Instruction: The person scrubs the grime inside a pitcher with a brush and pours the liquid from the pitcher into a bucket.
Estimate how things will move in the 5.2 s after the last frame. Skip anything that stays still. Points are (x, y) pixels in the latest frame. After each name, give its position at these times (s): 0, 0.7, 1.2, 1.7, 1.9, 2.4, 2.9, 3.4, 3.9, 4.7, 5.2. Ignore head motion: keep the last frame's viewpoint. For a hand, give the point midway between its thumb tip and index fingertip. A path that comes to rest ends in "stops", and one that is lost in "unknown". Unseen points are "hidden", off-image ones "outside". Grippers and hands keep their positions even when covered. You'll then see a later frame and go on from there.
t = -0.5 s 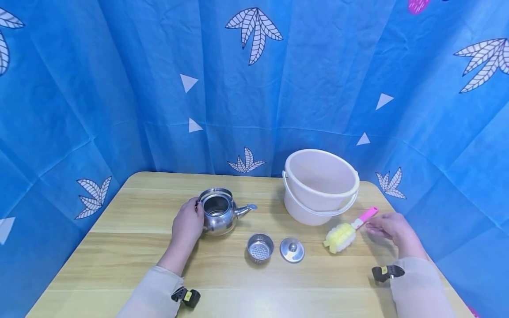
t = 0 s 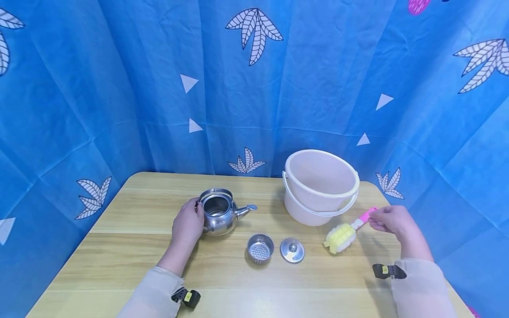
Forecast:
right hand: (370, 215) (368, 204) (361, 194) (346, 187) (336, 186) (308, 188) (286, 191) (272, 193) (259, 199) (249, 208) (244, 213)

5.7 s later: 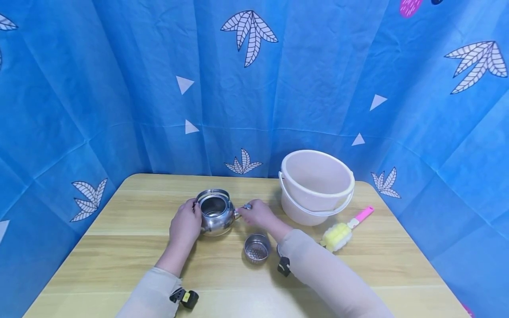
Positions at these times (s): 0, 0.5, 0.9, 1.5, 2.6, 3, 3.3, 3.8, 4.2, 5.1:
stainless steel teapot pitcher: (215, 213) (215, 213) (214, 213) (215, 213) (219, 210) (221, 208) (224, 205) (231, 198) (238, 192) (257, 173)
left hand: (192, 202) (192, 202) (192, 202) (192, 202) (196, 198) (199, 196) (201, 192) (208, 185) (215, 178) (235, 158)
right hand: (237, 214) (233, 213) (232, 212) (231, 213) (236, 210) (238, 208) (242, 205) (249, 198) (256, 191) (276, 174)

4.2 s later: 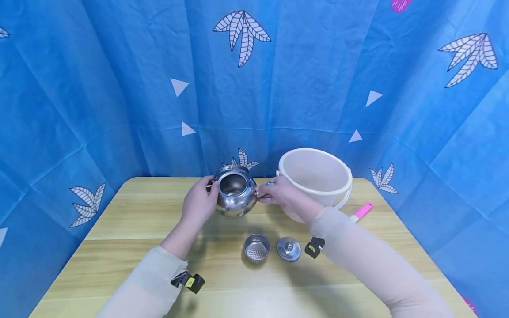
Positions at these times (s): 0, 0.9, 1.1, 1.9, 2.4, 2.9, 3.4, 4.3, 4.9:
stainless steel teapot pitcher: (235, 192) (254, 173) (259, 169) (276, 157) (288, 152) (295, 147) (301, 147) (305, 153) (304, 154)
left hand: (212, 179) (231, 159) (237, 155) (255, 144) (267, 140) (273, 137) (279, 139) (284, 147) (284, 151)
right hand: (253, 191) (273, 173) (278, 170) (297, 157) (309, 152) (315, 147) (320, 145) (325, 152) (326, 153)

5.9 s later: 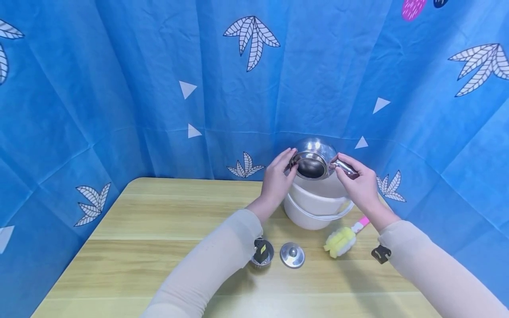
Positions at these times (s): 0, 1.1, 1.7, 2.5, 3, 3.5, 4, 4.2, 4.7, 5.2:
right hand: (336, 162) (337, 166) (337, 168) (338, 168) (339, 168) (339, 169) stops

